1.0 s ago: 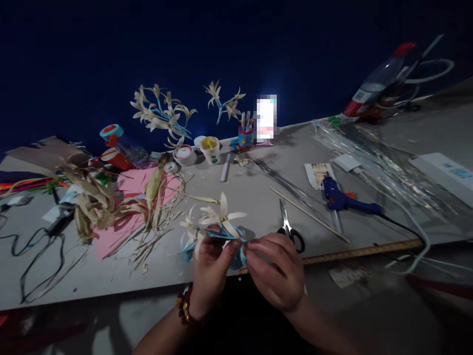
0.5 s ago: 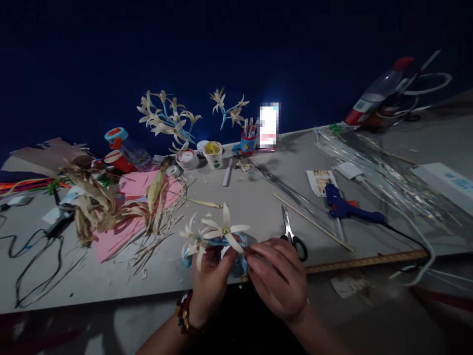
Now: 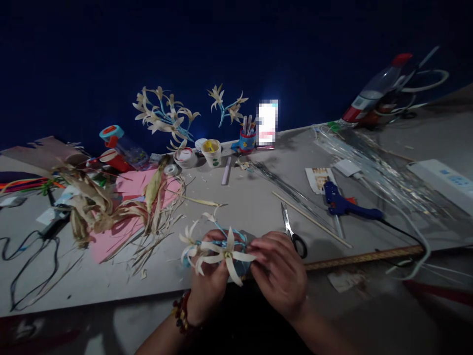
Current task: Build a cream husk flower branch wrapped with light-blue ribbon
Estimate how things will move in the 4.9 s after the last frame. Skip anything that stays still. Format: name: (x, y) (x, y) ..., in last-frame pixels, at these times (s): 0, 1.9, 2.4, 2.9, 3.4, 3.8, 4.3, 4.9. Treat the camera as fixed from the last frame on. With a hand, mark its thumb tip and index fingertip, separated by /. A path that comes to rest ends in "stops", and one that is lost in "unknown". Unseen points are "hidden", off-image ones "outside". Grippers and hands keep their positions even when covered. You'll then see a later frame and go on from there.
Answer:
cream husk flower branch with blue stem: (216, 249) (202, 263) (202, 240) (202, 223) (204, 220) (202, 216) (200, 210) (203, 211)
blue hot glue gun: (345, 205) (345, 205) (345, 205) (342, 201) (349, 194) (405, 176) (360, 202) (294, 240)
light-blue ribbon: (242, 264) (237, 268) (240, 255) (243, 245) (243, 245) (242, 245) (236, 252) (231, 255)
right hand: (257, 254)/(249, 258) (253, 271)/(244, 277) (317, 223)/(312, 216) (352, 211)/(339, 195) (361, 205)/(347, 194) (394, 184)/(375, 196) unknown

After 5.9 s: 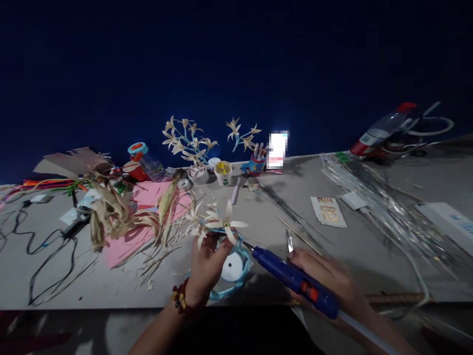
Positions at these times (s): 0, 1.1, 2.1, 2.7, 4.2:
cream husk flower branch with blue stem: (215, 226) (215, 221) (216, 220) (207, 219) (217, 221)
blue hot glue gun: (297, 281) (290, 279) (293, 278) (323, 262) (352, 235)
left hand: (235, 233)/(235, 231) (236, 232)/(231, 229) (235, 232)/(229, 229) (230, 230)/(222, 225) (242, 232)/(238, 229)
right hand: (291, 281)/(286, 267) (297, 265)/(283, 263) (296, 262)/(284, 261) (318, 266)/(315, 245) (251, 250)/(241, 249)

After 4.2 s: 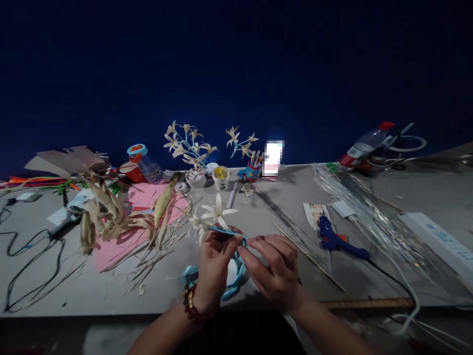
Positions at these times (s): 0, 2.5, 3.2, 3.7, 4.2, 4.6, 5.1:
cream husk flower branch with blue stem: (215, 223) (215, 264) (211, 266) (211, 254) (218, 238) (211, 230) (210, 237)
light-blue ribbon: (238, 278) (252, 269) (254, 273) (252, 269) (249, 265) (240, 278) (241, 278)
left hand: (239, 234)/(235, 231) (241, 261)/(239, 258) (244, 261)/(236, 263) unknown
right hand: (247, 252)/(238, 250) (255, 256)/(260, 256) (251, 269)/(251, 260) (249, 266)/(251, 259) (252, 257)/(259, 256) (253, 257)/(249, 263) (256, 256)/(252, 267)

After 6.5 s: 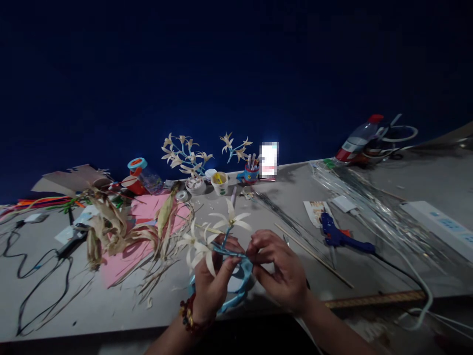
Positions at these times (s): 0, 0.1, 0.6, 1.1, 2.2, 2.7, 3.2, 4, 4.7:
cream husk flower branch with blue stem: (216, 241) (217, 239) (216, 228) (214, 230) (204, 233) (157, 251) (132, 255) (179, 240) (201, 230)
light-blue ribbon: (243, 283) (243, 283) (240, 284) (238, 285) (228, 270) (198, 278) (198, 273) (203, 274) (233, 287)
small single husk flower sprig: (248, 194) (248, 194) (248, 194) (248, 194) (248, 194) (248, 194) (248, 194) (249, 185) (254, 192)
left hand: (235, 254)/(240, 254) (235, 254)/(238, 254) (233, 245)/(230, 245) (232, 247)/(228, 248) (220, 249)/(219, 249) (176, 267)/(178, 264) (153, 267)/(155, 263) (192, 261)/(193, 259) (217, 248)/(215, 251)
right hand: (254, 261)/(253, 267) (253, 259)/(255, 267) (247, 251)/(243, 248) (245, 252)/(239, 252) (245, 262)/(242, 261) (238, 234)/(238, 237) (230, 258)/(229, 254) (253, 195)/(255, 195) (265, 207)/(263, 201)

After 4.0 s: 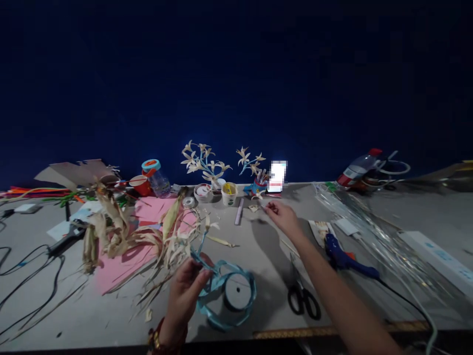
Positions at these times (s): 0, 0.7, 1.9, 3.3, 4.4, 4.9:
cream husk flower branch with blue stem: (194, 247) (218, 238) (231, 241) (238, 239) (234, 241) (232, 242)
light-blue ribbon: (219, 286) (251, 302) (249, 313) stops
small single husk flower sprig: (259, 198) (269, 206) (271, 246) (258, 248) (246, 248) (244, 249)
left hand: (207, 271)/(207, 269) (235, 259)/(231, 262) (247, 263)/(241, 266) (251, 263)/(242, 265) (247, 262)/(238, 263) (247, 262)/(240, 263)
right hand: (262, 209)/(263, 209) (280, 222)/(276, 215) (265, 264)/(264, 263) (254, 268)/(257, 268) (248, 265)/(251, 268) (248, 262)/(251, 267)

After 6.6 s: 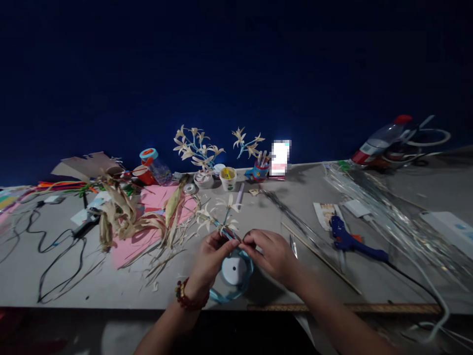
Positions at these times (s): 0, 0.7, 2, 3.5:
cream husk flower branch with blue stem: (220, 221) (218, 224) (215, 238) (218, 236)
left hand: (239, 240)/(236, 239) (236, 238)/(235, 236) (241, 256)/(240, 257) (241, 255)/(239, 256)
right hand: (242, 246)/(245, 250) (244, 243)/(242, 244) (245, 260)/(248, 258) (247, 260)/(251, 260)

